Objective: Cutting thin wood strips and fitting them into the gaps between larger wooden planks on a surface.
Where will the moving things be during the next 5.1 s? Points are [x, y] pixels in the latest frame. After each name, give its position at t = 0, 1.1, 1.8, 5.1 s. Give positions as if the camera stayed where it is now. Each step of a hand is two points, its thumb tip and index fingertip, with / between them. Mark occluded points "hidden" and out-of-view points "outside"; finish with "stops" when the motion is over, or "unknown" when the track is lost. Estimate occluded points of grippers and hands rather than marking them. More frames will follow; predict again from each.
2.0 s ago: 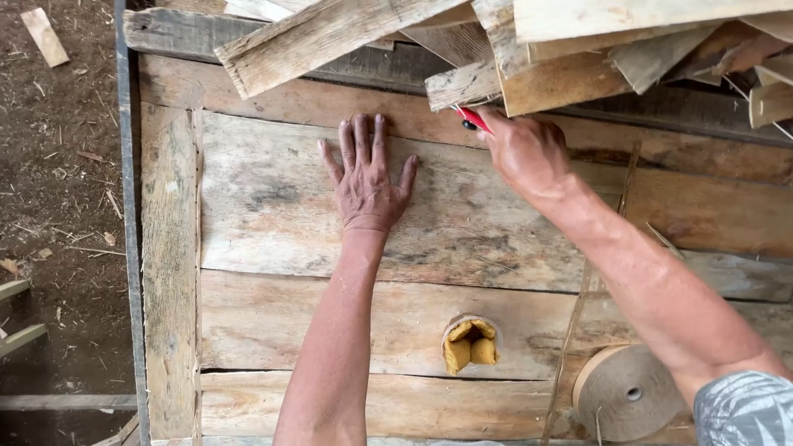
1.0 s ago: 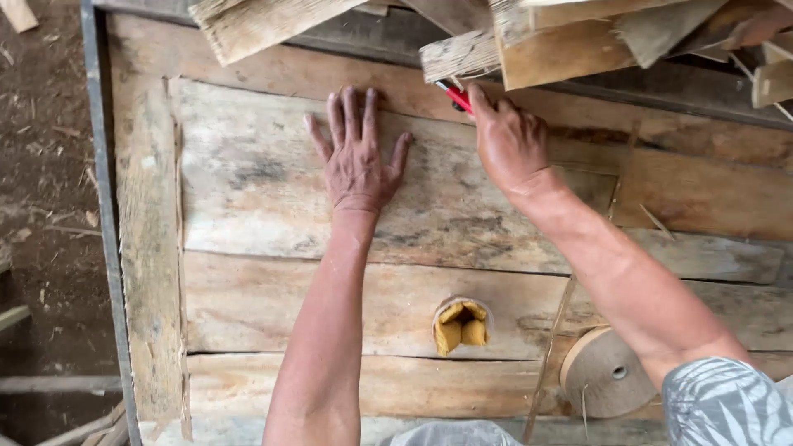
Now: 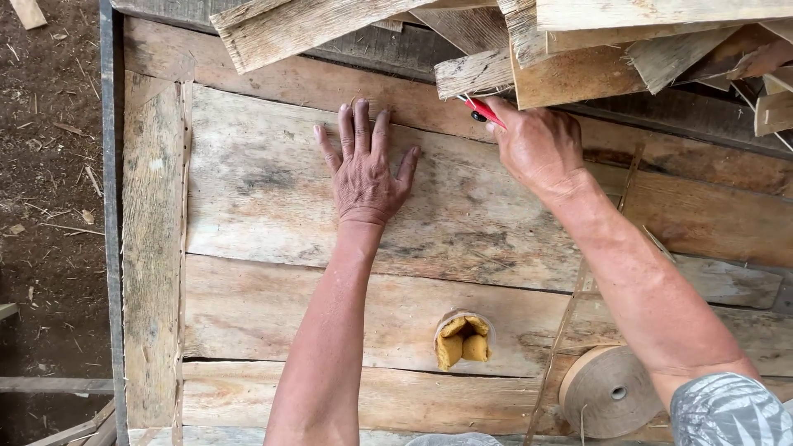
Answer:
red utility knife: [484, 111] [478, 140] [489, 152] [534, 200]
left hand: [419, 153]/[384, 109] [418, 153]/[386, 115] [400, 128]/[388, 123] unknown
right hand: [493, 129]/[490, 104] [493, 151]/[488, 131] [511, 145]/[507, 139] [538, 209]/[553, 211]

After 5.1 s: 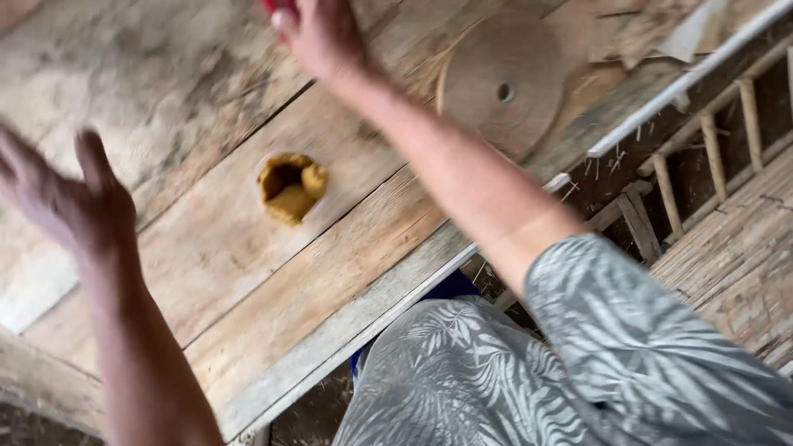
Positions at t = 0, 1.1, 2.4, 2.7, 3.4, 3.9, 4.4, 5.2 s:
short strip of brown paper tape: hidden hidden hidden hidden [351, 254] [302, 209] hidden hidden
right hand: [281, 15]/[296, 2] [461, 73]/[455, 48] [444, 45]/[448, 42] [446, 41]/[445, 34] [370, 243]/[368, 240] [299, 192]/[287, 185] [299, 186]/[298, 181] [289, 156]/[289, 158]

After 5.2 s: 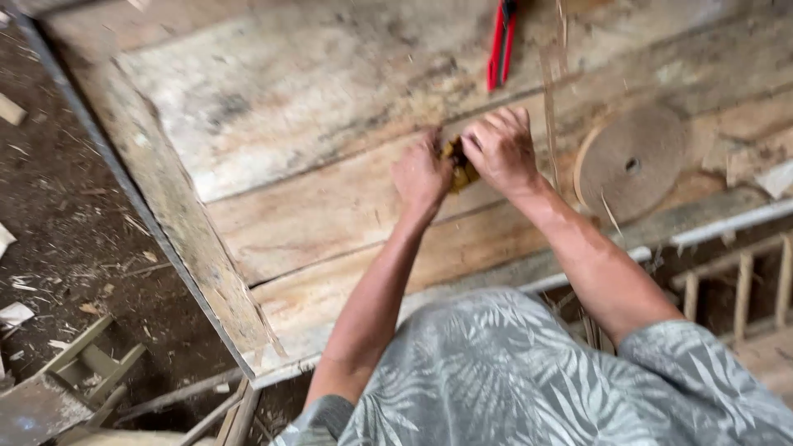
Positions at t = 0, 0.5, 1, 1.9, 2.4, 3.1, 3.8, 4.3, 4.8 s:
short strip of brown paper tape: hidden [490, 67] [431, 28] [384, 8] outside [309, 11] [312, 13] [305, 14] [313, 25]
left hand: [455, 162]/[441, 134] [425, 126]/[405, 88] [327, 46]/[296, 7] [331, 50]/[276, 22] [326, 50]/[270, 17] [319, 52]/[280, 1] [318, 52]/[286, 6] [317, 55]/[286, 10] [306, 50]/[287, 11]
right hand: [467, 139]/[472, 140] [526, 64]/[532, 69] [464, 29]/[468, 30] [413, 0]/outside outside outside/[337, 5] outside [313, 39]/[298, 3] [344, 34]/outside

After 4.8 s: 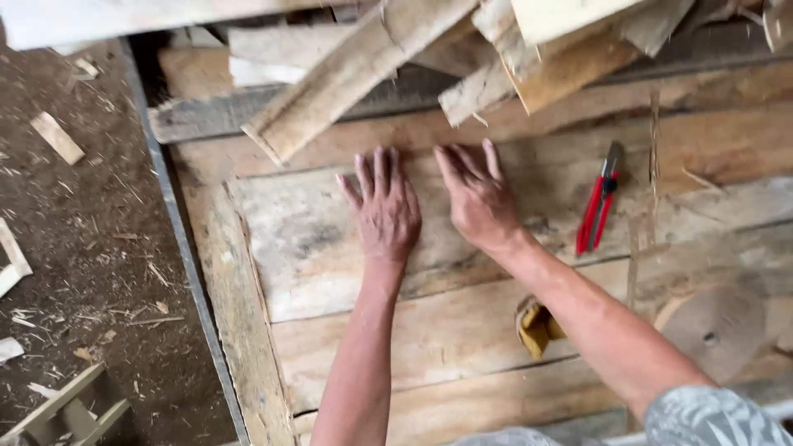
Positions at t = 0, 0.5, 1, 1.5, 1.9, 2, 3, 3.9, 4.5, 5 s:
red utility knife: [601, 198] [601, 198] [601, 198] [601, 198] [601, 198] [601, 198] [593, 181] [349, 323] [312, 319] [310, 318]
left hand: [405, 178]/[394, 142] [410, 182]/[404, 146] [423, 179]/[407, 138] [436, 190]/[408, 147] [390, 269]/[377, 241] [391, 283]/[380, 256] [386, 280]/[378, 256] [334, 280]/[325, 259] [325, 282]/[326, 244] [320, 269]/[329, 242]
right hand: [451, 176]/[432, 142] [477, 179]/[465, 138] [625, 315]/[643, 284] [644, 329]/[659, 302] [620, 350]/[634, 326] [610, 360]/[623, 335] [575, 194]/[609, 173] [381, 324]/[343, 313] [355, 310]/[306, 312] [360, 310]/[309, 311]

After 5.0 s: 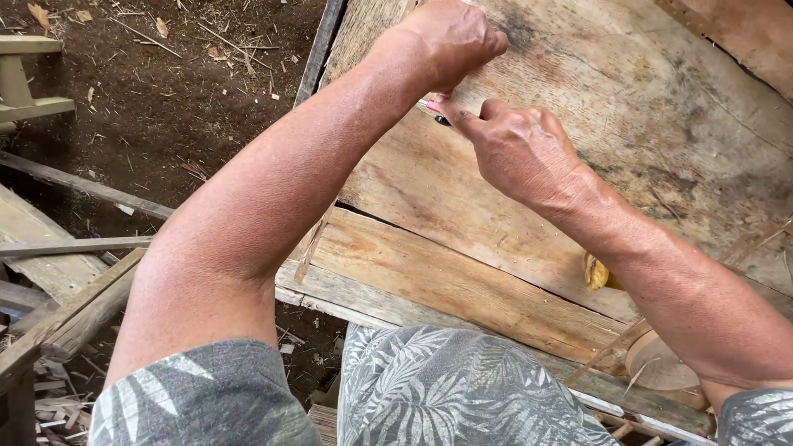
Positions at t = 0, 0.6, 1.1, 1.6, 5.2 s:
red utility knife: [439, 110] [436, 112] [443, 117] [451, 112] [551, 171]
left hand: [442, 77]/[477, 53] [435, 90]/[479, 51] [436, 100]/[478, 52] [437, 97]/[476, 50] unknown
right hand: [496, 138]/[442, 102] [494, 138]/[440, 104] [506, 149]/[448, 111] [504, 136]/[450, 97] [587, 191]/[558, 163]

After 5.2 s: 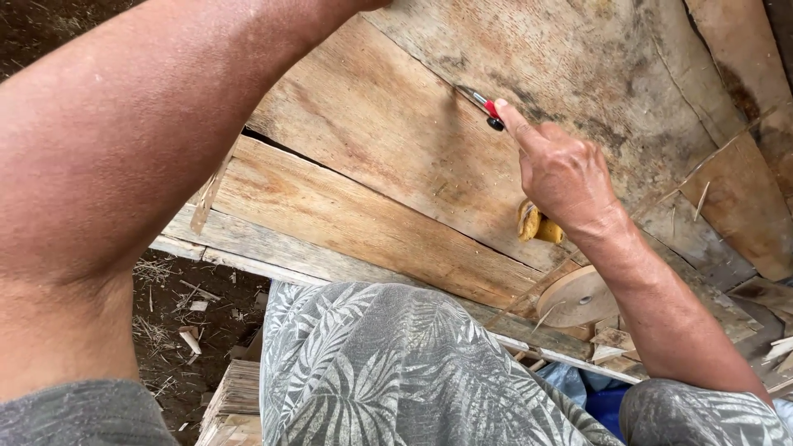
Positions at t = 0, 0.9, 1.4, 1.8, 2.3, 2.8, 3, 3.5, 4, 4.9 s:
red utility knife: [493, 111] [522, 136] [526, 141] [595, 150] [552, 93] [533, 110] [516, 113] [483, 103] [485, 106] [515, 130]
right hand: [525, 138]/[500, 103] [551, 158]/[528, 126] [556, 166]/[533, 133] [600, 172]/[602, 132] [542, 118]/[544, 98] [537, 126]/[534, 96] [531, 136]/[522, 102] [508, 127]/[493, 92] [521, 131]/[493, 98] [558, 157]/[524, 124]

